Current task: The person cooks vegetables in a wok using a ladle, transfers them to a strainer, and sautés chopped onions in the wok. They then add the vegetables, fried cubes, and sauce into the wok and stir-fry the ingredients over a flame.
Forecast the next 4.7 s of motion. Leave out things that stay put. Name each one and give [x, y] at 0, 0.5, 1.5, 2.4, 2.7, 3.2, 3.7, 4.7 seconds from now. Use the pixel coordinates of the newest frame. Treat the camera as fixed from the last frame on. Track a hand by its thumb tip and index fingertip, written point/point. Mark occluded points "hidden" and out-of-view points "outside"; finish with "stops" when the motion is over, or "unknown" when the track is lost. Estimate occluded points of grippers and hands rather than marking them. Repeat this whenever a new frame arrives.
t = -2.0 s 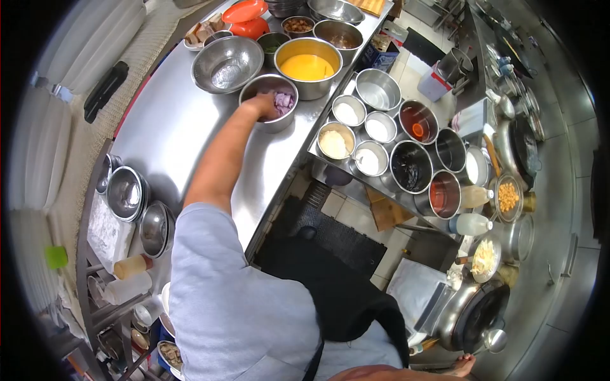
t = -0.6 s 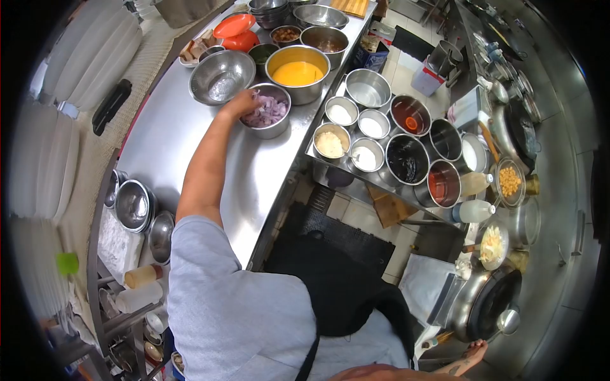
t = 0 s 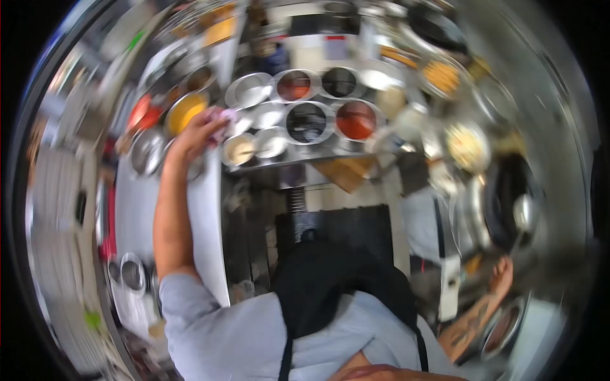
long steel ladle: [519, 233] [531, 257] [515, 234] [519, 224] [527, 227] [521, 231] [521, 226] [525, 244]
handful of chopped red onion: [220, 123] [509, 166] [531, 202] [526, 196] [522, 198] [519, 203] [516, 203] [523, 206]
left hand: [226, 119]/[227, 119] [515, 176]/[511, 171] [552, 186]/[550, 186] [347, 211]/[345, 210] [360, 213]/[355, 214] [363, 222]/[361, 215] [537, 267]/[547, 274] [425, 255]/[431, 252]
right hand: [509, 259]/[506, 259] [512, 284]/[514, 277] [495, 278]/[502, 267] [505, 254]/[510, 249] [508, 252]/[513, 251] [505, 260]/[513, 254] [506, 252]/[509, 247] [507, 268]/[511, 266]

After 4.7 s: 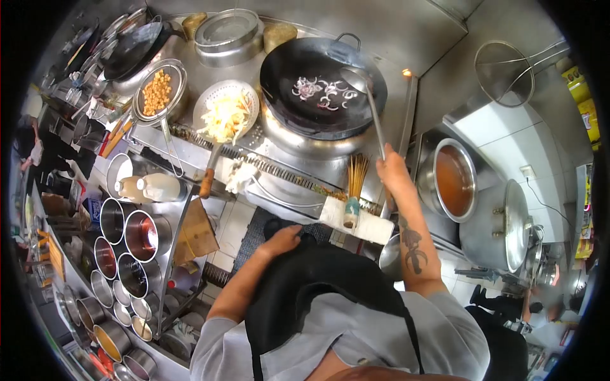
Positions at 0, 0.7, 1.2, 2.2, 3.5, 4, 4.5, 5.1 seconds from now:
long steel ladle: [374, 113] [344, 110] [365, 114] [362, 110] [347, 105] [339, 107] [358, 112] [331, 119]
handful of chopped red onion: [321, 92] [313, 97] [310, 99] [308, 97] [311, 94] [311, 94] [318, 91] [298, 95]
left hand: [298, 239]/[301, 227] [329, 248]/[329, 228] [331, 244]/[330, 229] [327, 244]/[329, 227] [326, 246]/[330, 229] [323, 247]/[328, 229] [324, 246]/[327, 227] [328, 239]/[328, 227]
right hand: [380, 159]/[384, 147] [361, 151]/[364, 141] [377, 158]/[383, 144] [374, 149]/[377, 140] [361, 145]/[367, 132] [352, 142]/[355, 137] [369, 154]/[373, 147] [353, 160]/[356, 148]

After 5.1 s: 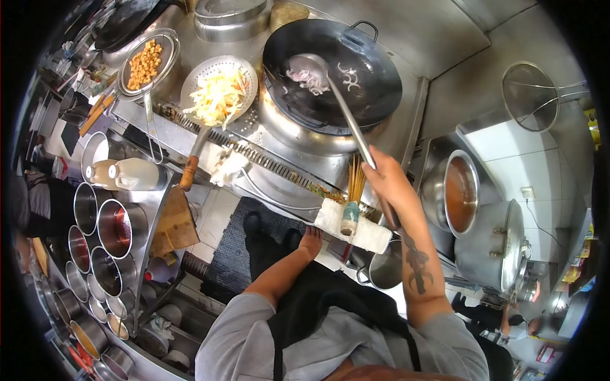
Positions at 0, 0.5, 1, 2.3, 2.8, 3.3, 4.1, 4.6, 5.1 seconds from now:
long steel ladle: [345, 112] [349, 103] [365, 103] [343, 100] [343, 114] [356, 122] [426, 122] [467, 142] [442, 125]
handful of chopped red onion: [311, 79] [315, 74] [330, 70] [318, 69] [316, 68] [344, 66] [359, 81] hidden hidden
perforated skimmer with wooden handle: [219, 93] [219, 93] [219, 93] [219, 93] [219, 93] [203, 89] [313, 33] [334, 66] [311, 11]
sliced pale vegetables and carrot: [218, 96] [218, 96] [218, 96] [218, 96] [218, 96] [204, 93] [308, 30] [328, 82] [327, 78]
left hand: [318, 241]/[319, 229] [273, 247]/[269, 232] [220, 251]/[216, 246] [197, 197]/[196, 176] [202, 162]/[200, 160] [181, 167]/[183, 162] [272, 93]/[271, 79] [287, 77]/[303, 53] [284, 80]/[267, 53]
right hand: [366, 164]/[369, 150] [370, 162]/[375, 148] [368, 160]/[374, 149] [347, 149]/[349, 145] [352, 167]/[354, 161] [369, 179]/[373, 166] [415, 198]/[422, 180] [440, 220]/[447, 204] [424, 215]/[434, 197]

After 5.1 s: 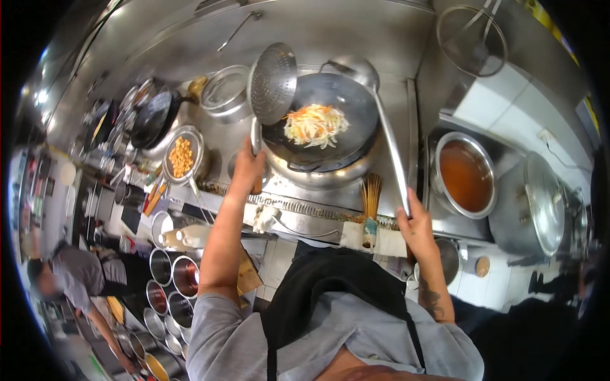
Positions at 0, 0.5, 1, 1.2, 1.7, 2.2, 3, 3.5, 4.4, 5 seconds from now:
long steel ladle: [387, 129] [335, 133] [309, 130] [312, 127] [334, 123] [362, 128] [384, 148] [367, 126] [181, 245] [201, 277]
perforated skimmer with wooden handle: [272, 86] [234, 124] [241, 166] stops
wire mesh strainer: [182, 155] [182, 155] [182, 155] [182, 156] [182, 157] [250, 109] [238, 96] [195, 123] [181, 156] [181, 156]
golden fried cubes: [181, 156] [181, 156] [181, 156] [180, 158] [179, 158] [249, 108] [314, 125] stops
left hand: [264, 152]/[249, 137] [245, 186]/[242, 177] [238, 212]/[237, 210] [203, 201]/[188, 196] [201, 197]/[202, 200] [240, 203]/[242, 204] [220, 176]/[220, 175] [215, 183]/[213, 183] [241, 257]/[232, 250] [268, 323]/[256, 325]
right hand: [401, 209]/[408, 190] [369, 200]/[372, 180] [332, 198]/[339, 181] [332, 199]/[338, 183] [349, 201]/[354, 182] [371, 202]/[378, 186] [382, 214]/[391, 199] [369, 207]/[379, 191] [222, 260]/[218, 254] [227, 278]/[223, 277]

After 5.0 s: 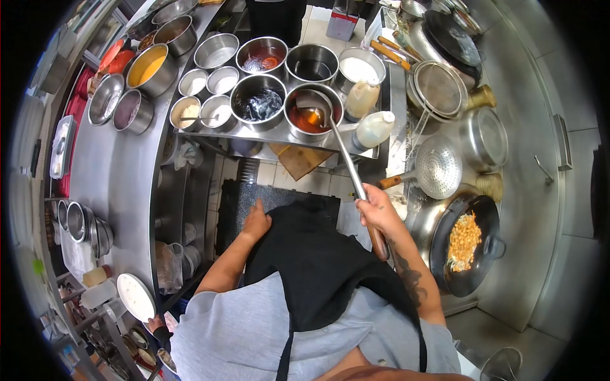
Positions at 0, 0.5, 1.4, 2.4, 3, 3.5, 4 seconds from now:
long steel ladle: [344, 154] [385, 157] [469, 299] [466, 280] [465, 291] [460, 291] [470, 299]
black wok: [466, 244] [466, 244] [466, 244] [466, 247] [449, 247] [462, 249] [463, 246]
sliced pale vegetables and carrot: [462, 252] [462, 252] [462, 252] [469, 248] [488, 258] [471, 251] [480, 246]
golden fried cubes: [464, 239] [464, 239] [464, 239] [457, 240] [480, 250] [465, 246] [474, 239]
white cloth: [397, 205] [402, 204] [412, 203] [443, 248] [410, 246] [440, 247] [441, 239]
left hand: [268, 216]/[259, 199] [299, 213]/[298, 198] [418, 215]/[420, 206] [452, 256]/[452, 259] [419, 257]/[418, 259] [452, 255]/[448, 260] [446, 246]/[445, 249]
right hand: [357, 201]/[353, 191] [413, 210]/[393, 198] [450, 310]/[451, 305] [434, 315]/[445, 311] [435, 324]/[445, 320] [428, 333]/[438, 325] [439, 338]/[448, 333]

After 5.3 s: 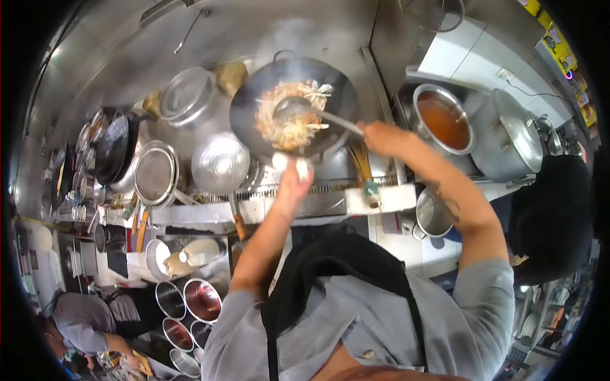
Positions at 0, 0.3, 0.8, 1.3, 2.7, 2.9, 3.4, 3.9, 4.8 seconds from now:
long steel ladle: [329, 117] [328, 119] [328, 112] [331, 128] [311, 98] [292, 119] [309, 134] [314, 123] [344, 96]
sliced pale vegetables and carrot: [294, 116] [295, 122] [291, 117] [292, 112] [284, 107] [280, 108] [294, 106] [285, 82] [285, 107]
golden fried cubes: [286, 112] [290, 111] [288, 89] [294, 108] [282, 106] [271, 113] [292, 112] [285, 86] [283, 101]
white cloth: [291, 165] [287, 157] [294, 193] [283, 161] [281, 148] [281, 148] [278, 163] [286, 188] [282, 148]
left hand: [296, 155]/[301, 154] [290, 147]/[295, 148] [298, 186]/[305, 186] [287, 151]/[292, 152] [287, 142]/[288, 141] [286, 141]/[287, 141] [285, 151]/[289, 152] [291, 182]/[295, 183] [289, 142]/[290, 142]
right hand: [372, 141]/[365, 132] [370, 140]/[364, 130] [374, 140]/[366, 128] [380, 157]/[372, 142] [325, 118]/[329, 117] [326, 146]/[324, 135] [364, 169]/[359, 150] [359, 157]/[354, 139] [376, 135]/[379, 123]

